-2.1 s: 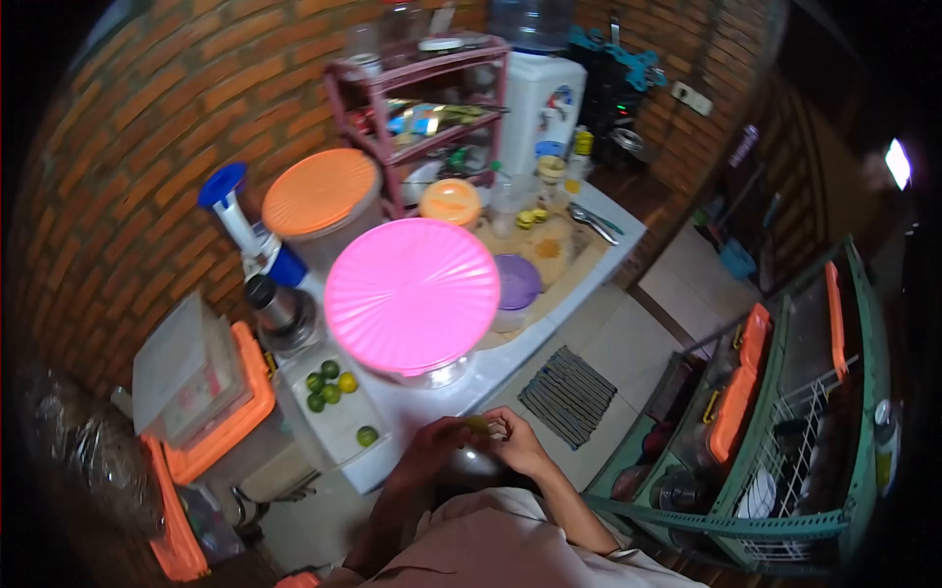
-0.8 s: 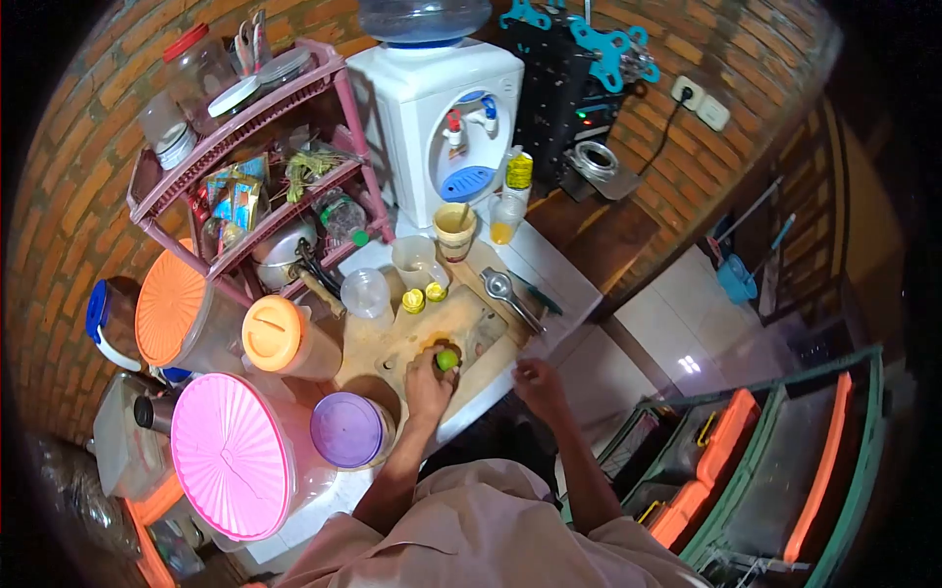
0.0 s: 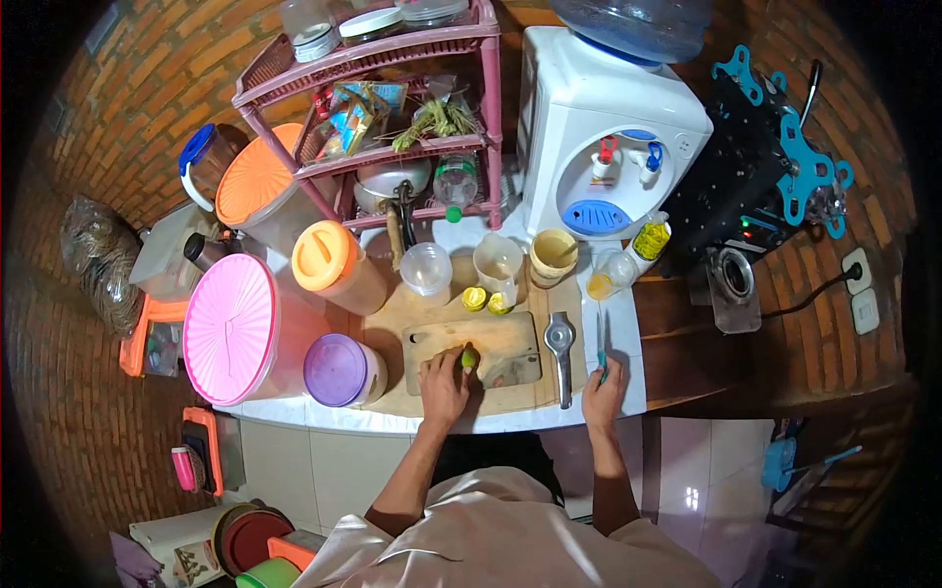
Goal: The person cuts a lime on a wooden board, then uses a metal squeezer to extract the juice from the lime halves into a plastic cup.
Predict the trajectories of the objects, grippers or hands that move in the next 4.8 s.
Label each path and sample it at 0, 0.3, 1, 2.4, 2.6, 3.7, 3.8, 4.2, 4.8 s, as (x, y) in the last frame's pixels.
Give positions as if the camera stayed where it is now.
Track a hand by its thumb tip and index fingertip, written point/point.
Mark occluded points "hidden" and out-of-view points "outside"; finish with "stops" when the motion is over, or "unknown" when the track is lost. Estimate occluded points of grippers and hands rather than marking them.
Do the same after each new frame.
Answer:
teal-handled knife: (602, 347) (518, 371) (480, 367) (473, 360) (472, 356) (472, 365) stops
right hand: (601, 368)/(604, 360) (520, 388)/(528, 376) (485, 392)/(487, 366) (474, 387)/(475, 361) (474, 383)/(474, 357) (473, 373)/(485, 383) (475, 373)/(487, 383) (471, 380)/(485, 389) (478, 386)/(491, 391)

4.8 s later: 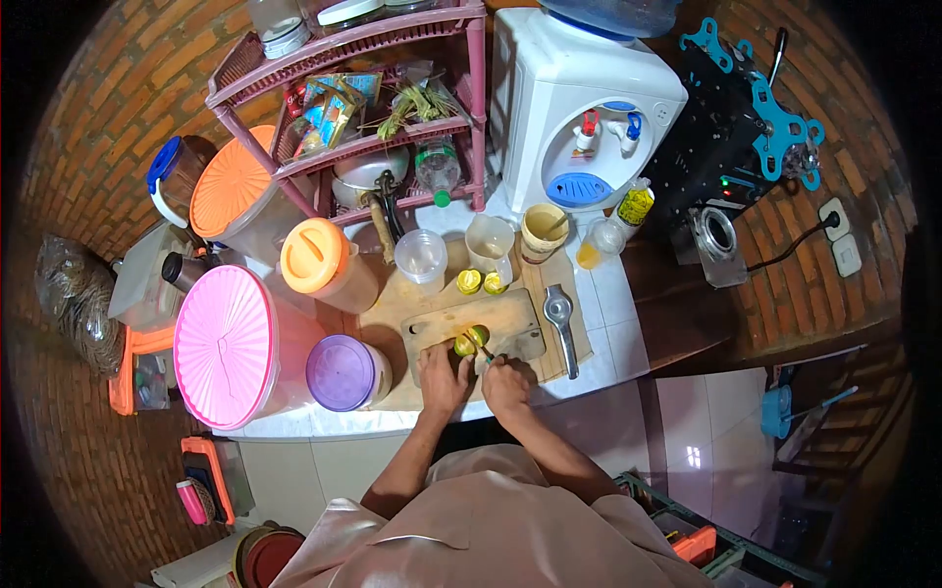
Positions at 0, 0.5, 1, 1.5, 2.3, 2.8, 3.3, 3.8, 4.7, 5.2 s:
teal-handled knife: (484, 351) (505, 346) (529, 331) (591, 332) (593, 341) stops
stack of clear plastic cups: (421, 259) (421, 259) (421, 259) (420, 258) (443, 301) (474, 320) (480, 332) (489, 340) (491, 348) (485, 363)
left hand: (468, 360)/(453, 344) (463, 355)/(446, 340) (468, 351)/(445, 334) (437, 286)/(427, 274) (405, 314)/(406, 309) (415, 328)/(428, 331) (443, 342)/(445, 341) (434, 346)/(440, 338) (463, 348)/(469, 337) (458, 362)/(459, 332)
right hand: (486, 368)/(498, 371) (502, 355)/(511, 359) (534, 350)/(542, 338) (594, 352)/(605, 341) (474, 302)/(473, 285) (505, 328)/(506, 306) (504, 350)/(508, 324) (523, 365)/(527, 328) (497, 387)/(503, 325) (481, 388)/(472, 334)

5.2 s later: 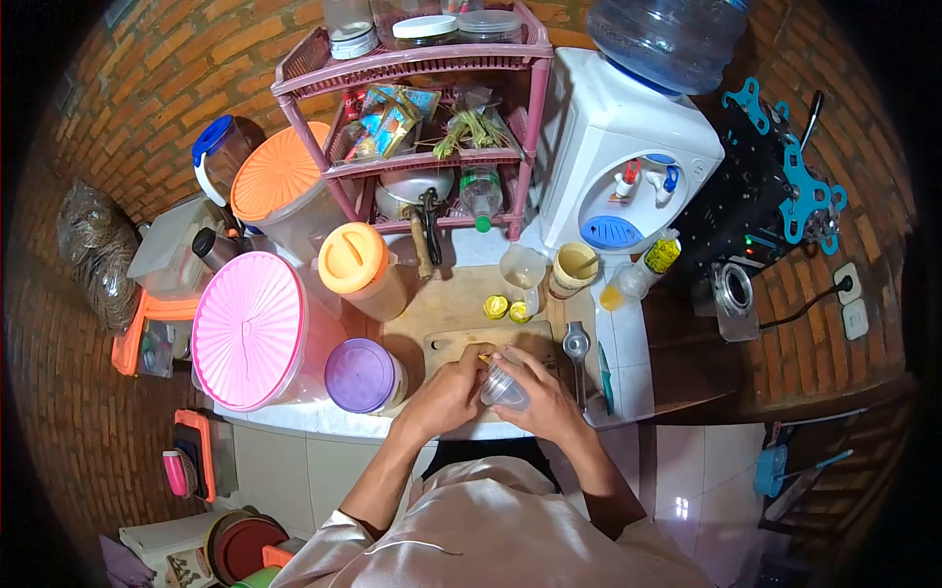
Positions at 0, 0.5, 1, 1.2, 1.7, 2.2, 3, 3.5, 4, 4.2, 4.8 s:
stack of clear plastic cups: (503, 387) (496, 384) (497, 383) (492, 386) (495, 384) (498, 390) (495, 393) (506, 360) (460, 281) (454, 278) (449, 276)
clear plastic cup: hidden hidden hidden hidden hidden hidden hidden (399, 310) (390, 351) (395, 347) (509, 349)
left hand: (481, 381)/(487, 353) (475, 370)/(467, 351) (482, 365)/(472, 350) (474, 362)/(465, 348) (480, 364)/(471, 350) (482, 369)/(476, 366) (481, 357)/(474, 354) (384, 309)/(375, 303) (402, 386)/(397, 374) (405, 380)/(403, 368) (503, 382)/(503, 359)
right hand: (499, 409)/(499, 356) (493, 406)/(496, 357) (490, 405)/(492, 350) (489, 404)/(491, 352) (491, 407)/(492, 355) (493, 410)/(495, 356) (493, 418)/(489, 375) (504, 385)/(531, 330) (450, 301)/(469, 267) (451, 303)/(473, 261) (499, 380)/(524, 340)

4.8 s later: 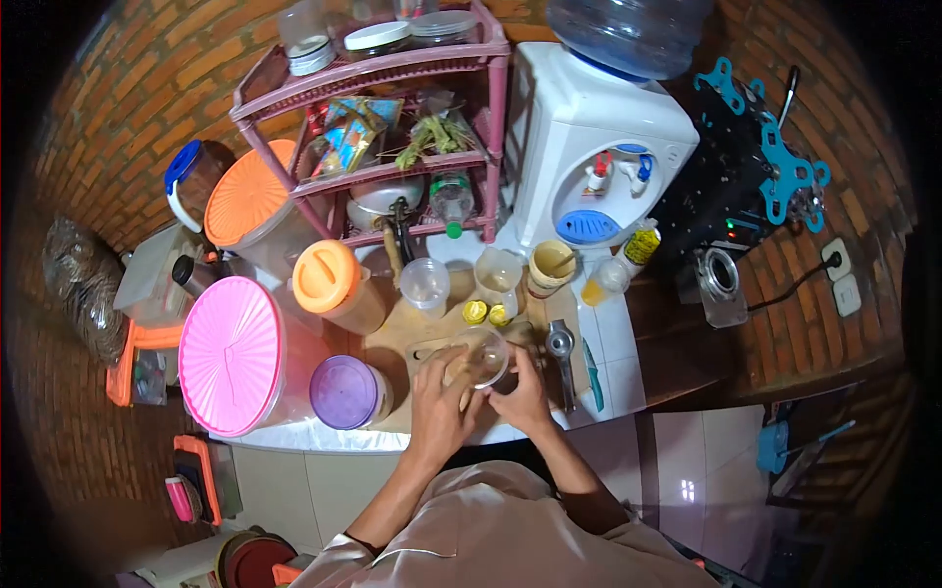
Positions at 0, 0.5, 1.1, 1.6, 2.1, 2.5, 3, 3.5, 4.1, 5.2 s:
lime half: hidden (475, 371) (471, 372) (463, 382) (457, 382) (457, 373) (463, 357) stops
clear plastic cup: (484, 359) (621, 317) (621, 317) (621, 317) (621, 317) (621, 317) (621, 317) (621, 317) (612, 328) (572, 327)
metal citrus squeezer: (562, 354) (562, 354) (562, 354) (561, 353) (564, 352) (566, 358) (604, 357) (657, 340) (622, 337) (583, 338)
left hand: (482, 392)/(479, 369) (475, 379)/(457, 356) (482, 388)/(463, 358) (475, 387)/(458, 377) (464, 392)/(448, 372) (466, 386)/(450, 366) (466, 385)/(443, 367) (609, 348)/(588, 341) (622, 347)/(602, 311) (584, 350)/(559, 310)
right hand: (479, 388)/(502, 347) (602, 331)/(627, 319) (566, 387)/(580, 376) (555, 381)/(568, 366) (565, 382)/(576, 372) (560, 387)/(573, 379) (597, 394)/(612, 385) (660, 374)/(671, 366) (634, 366)/(642, 356) (600, 352)/(596, 353)

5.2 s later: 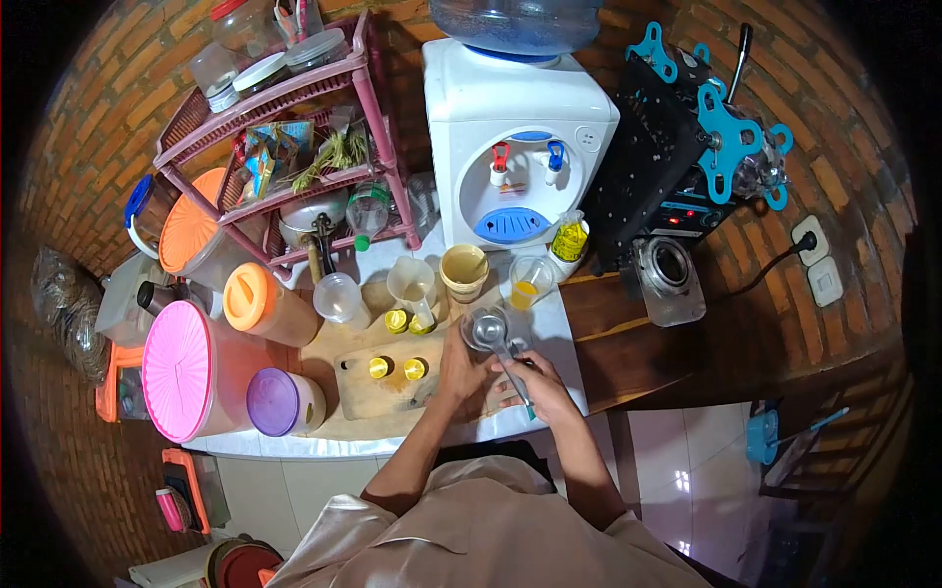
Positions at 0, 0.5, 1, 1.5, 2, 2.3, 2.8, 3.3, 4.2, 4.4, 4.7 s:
lime half: (415, 369) (415, 369) (415, 369) (415, 369) (415, 369) (415, 369) (415, 369) (414, 368) (432, 357) (472, 334) (482, 331)
metal citrus squeezer: (497, 345) (493, 346) (495, 346) (495, 349) (496, 348) (495, 349) (483, 326) (483, 324) stops
left hand: (499, 357)/(469, 316) (489, 352)/(463, 318) (491, 356)/(461, 319) (502, 397)/(513, 380) (505, 385)/(518, 370) (496, 324)/(499, 307) (447, 262)/(437, 252) (415, 387)/(404, 355) (445, 368)/(430, 344) (476, 338)/(471, 331) (487, 323)/(478, 318)
right hand: (508, 361)/(508, 362) (507, 363)/(509, 361) (509, 365)/(512, 361) (524, 350)/(496, 372) (544, 340)/(510, 371) (511, 359)/(492, 370) (497, 370)/(488, 365) (496, 367)/(486, 367) (502, 357)/(488, 365) stops

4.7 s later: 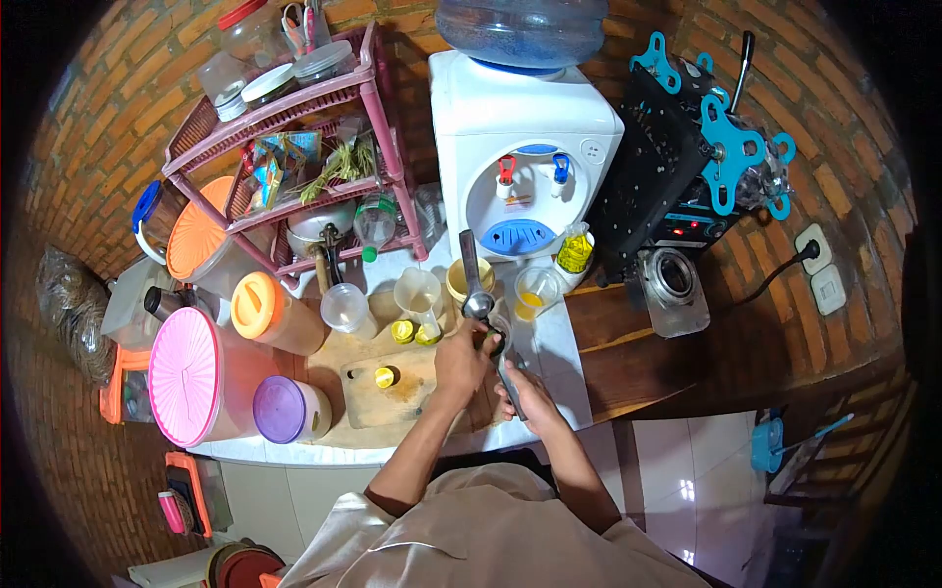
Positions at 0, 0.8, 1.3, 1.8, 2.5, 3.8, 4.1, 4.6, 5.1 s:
clear plastic cup: (496, 335) (496, 335) (496, 335) (496, 335) (484, 336) (476, 349) stops
metal citrus squeezer: (487, 329) (484, 330) (498, 344) (498, 345) (500, 348) (494, 360) stops
left hand: (493, 334)/(483, 329) (464, 279)/(447, 263) (501, 356)/(502, 346) (481, 359)/(455, 341) (491, 358)/(469, 317) (493, 367)/(469, 332) stops
right hand: (508, 363)/(496, 377) (500, 374)/(490, 378) (525, 344)/(494, 367) (513, 368)/(497, 369) (524, 378)/(503, 368) (508, 392)/(501, 380) (512, 380)/(503, 387) (504, 376)/(506, 401) (501, 370)/(503, 398)

